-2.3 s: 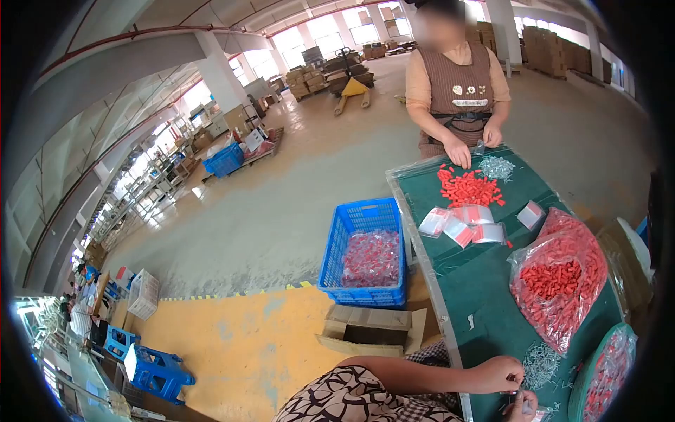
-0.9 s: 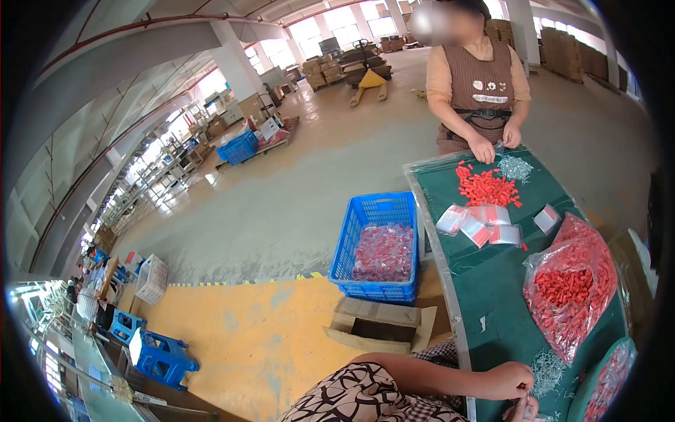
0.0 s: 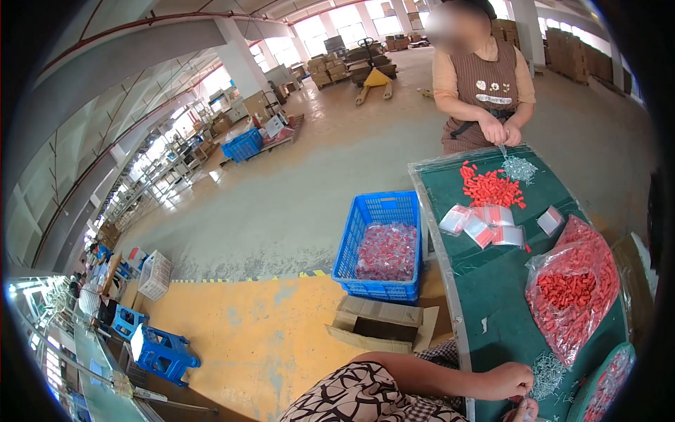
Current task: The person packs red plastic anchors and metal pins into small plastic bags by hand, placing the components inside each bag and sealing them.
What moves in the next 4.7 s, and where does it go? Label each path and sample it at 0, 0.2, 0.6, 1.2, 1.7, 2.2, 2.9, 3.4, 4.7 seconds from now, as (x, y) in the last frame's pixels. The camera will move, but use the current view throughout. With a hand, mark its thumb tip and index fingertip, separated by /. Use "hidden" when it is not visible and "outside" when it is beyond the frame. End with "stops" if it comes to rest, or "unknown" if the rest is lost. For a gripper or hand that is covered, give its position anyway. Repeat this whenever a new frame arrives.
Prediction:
left hand: (524, 392)/(518, 390) (522, 390)/(520, 388) (519, 394)/(518, 391) (520, 389)/(516, 388) (519, 391)/(517, 389) (518, 395)/(516, 392) (509, 380)/(509, 380) stops

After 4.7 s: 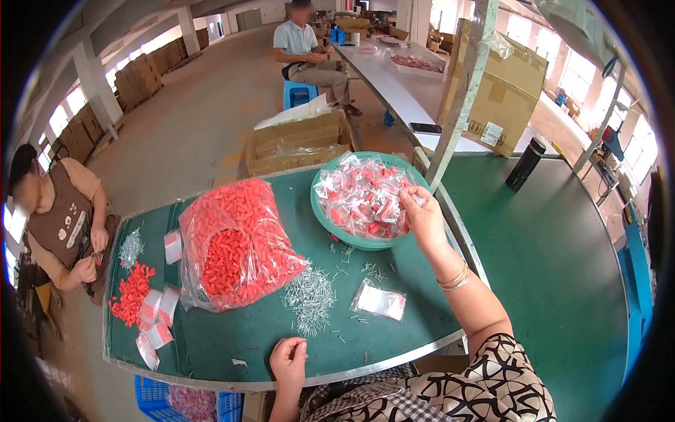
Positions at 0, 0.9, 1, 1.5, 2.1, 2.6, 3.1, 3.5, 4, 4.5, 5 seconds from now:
bunch of empty clear zip bags: (418, 199) (321, 314) (318, 318) (320, 314) (323, 331) (327, 329) (324, 317) (329, 317) (328, 323) (327, 320) (325, 328)
small clear zip bag: hidden (319, 328) (317, 334) (299, 322) (301, 332) (309, 341) (305, 328) (307, 333) (301, 317) (304, 318) (304, 325)
left hand: (303, 344)/(303, 343) (317, 338)/(309, 327) (314, 335)/(308, 328) (287, 327)/(288, 327) (298, 340)/(293, 327) (299, 338)/(298, 333) (294, 327)/(294, 324) (300, 330)/(298, 326) (304, 328)/(303, 327) (300, 330)/(295, 327) (297, 324)/(279, 304)
right hand: (401, 192)/(400, 197) (312, 307)/(295, 301) (306, 314)/(289, 305) (308, 315)/(300, 306) (308, 344)/(306, 336) (311, 337)/(312, 334) (306, 322)/(308, 328) (312, 328)/(311, 329) (315, 326)/(315, 323) (315, 323)/(319, 320) (312, 335)/(309, 317)

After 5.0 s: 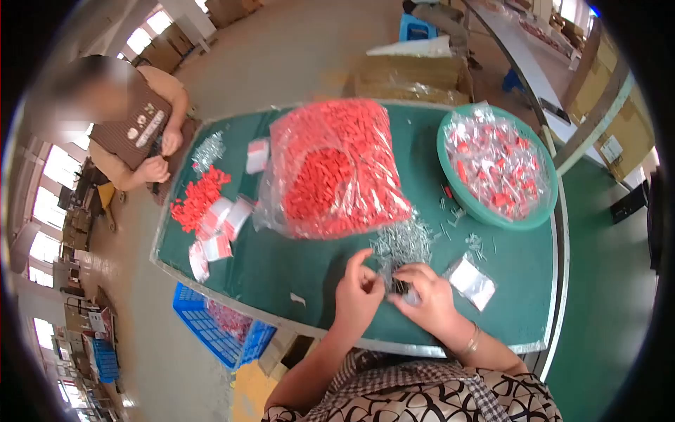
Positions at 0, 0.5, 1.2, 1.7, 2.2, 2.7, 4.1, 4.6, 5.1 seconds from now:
bunch of empty clear zip bags: (411, 298) (411, 299) (437, 289) (433, 288) (430, 291) (441, 287) (433, 291) (435, 293) (440, 295)
small clear zip bag: (389, 285) (393, 293) (421, 284) (416, 285) (417, 288) (426, 287) (421, 289) (424, 292) (415, 291)
pinch of metal pins: hidden hidden hidden (383, 262) (414, 283) hidden hidden hidden hidden
left hand: (380, 280)/(369, 252) (386, 292)/(379, 258) (390, 255)/(390, 249) (378, 262)/(380, 258) (406, 292)/(411, 285) (305, 194)/(302, 180) (409, 287)/(419, 279) (401, 294)/(419, 280) (404, 293)/(405, 289)
right hand: (394, 300)/(400, 279) (389, 312)/(391, 281) (412, 304)/(418, 274) (408, 302)/(414, 275) (408, 300)/(411, 275) (418, 306)/(415, 278) (408, 307)/(410, 281) (409, 307)/(409, 281) (418, 293)/(419, 284)

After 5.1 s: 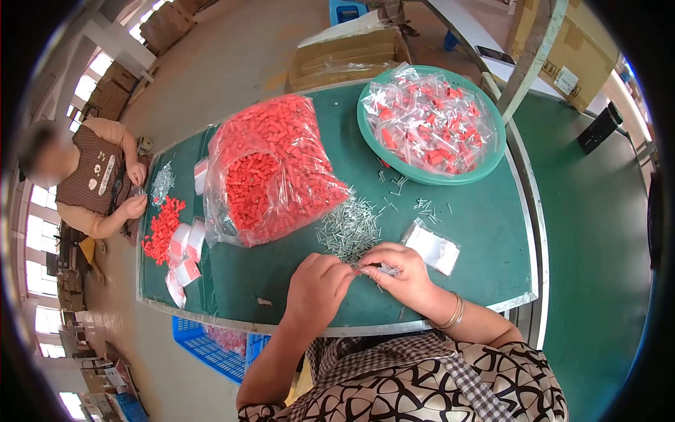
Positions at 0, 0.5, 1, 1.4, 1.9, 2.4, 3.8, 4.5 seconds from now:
bunch of empty clear zip bags: (389, 270) (390, 270) (386, 272) (387, 269) (390, 264) (393, 264) (371, 256) (375, 253)
small clear zip bag: hidden hidden hidden hidden hidden hidden (366, 276) (343, 262)
left hand: (350, 276)/(348, 272) (351, 275)/(345, 267) (353, 278)/(350, 274) (343, 272)/(341, 270) (346, 273)/(346, 271) (353, 270)/(350, 269) (357, 267)/(357, 266) (325, 264)/(321, 255)
right hand: (364, 273)/(362, 264) (369, 272)/(367, 267) (367, 277)/(365, 272) (365, 273)/(363, 268) (365, 270)/(367, 269) (368, 269)/(369, 267) (356, 256)/(342, 240) (363, 247)/(353, 240)

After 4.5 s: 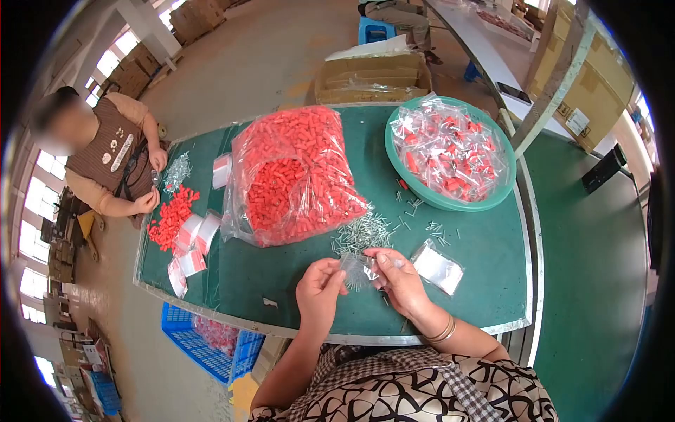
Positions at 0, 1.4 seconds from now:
bunch of empty clear zip bags: (388, 266) (380, 281)
small clear zip bag: (358, 271) (352, 294)
left hand: (340, 271)/(337, 262) (342, 288)/(343, 285)
right hand: (378, 259)/(368, 252) (358, 289)/(354, 287)

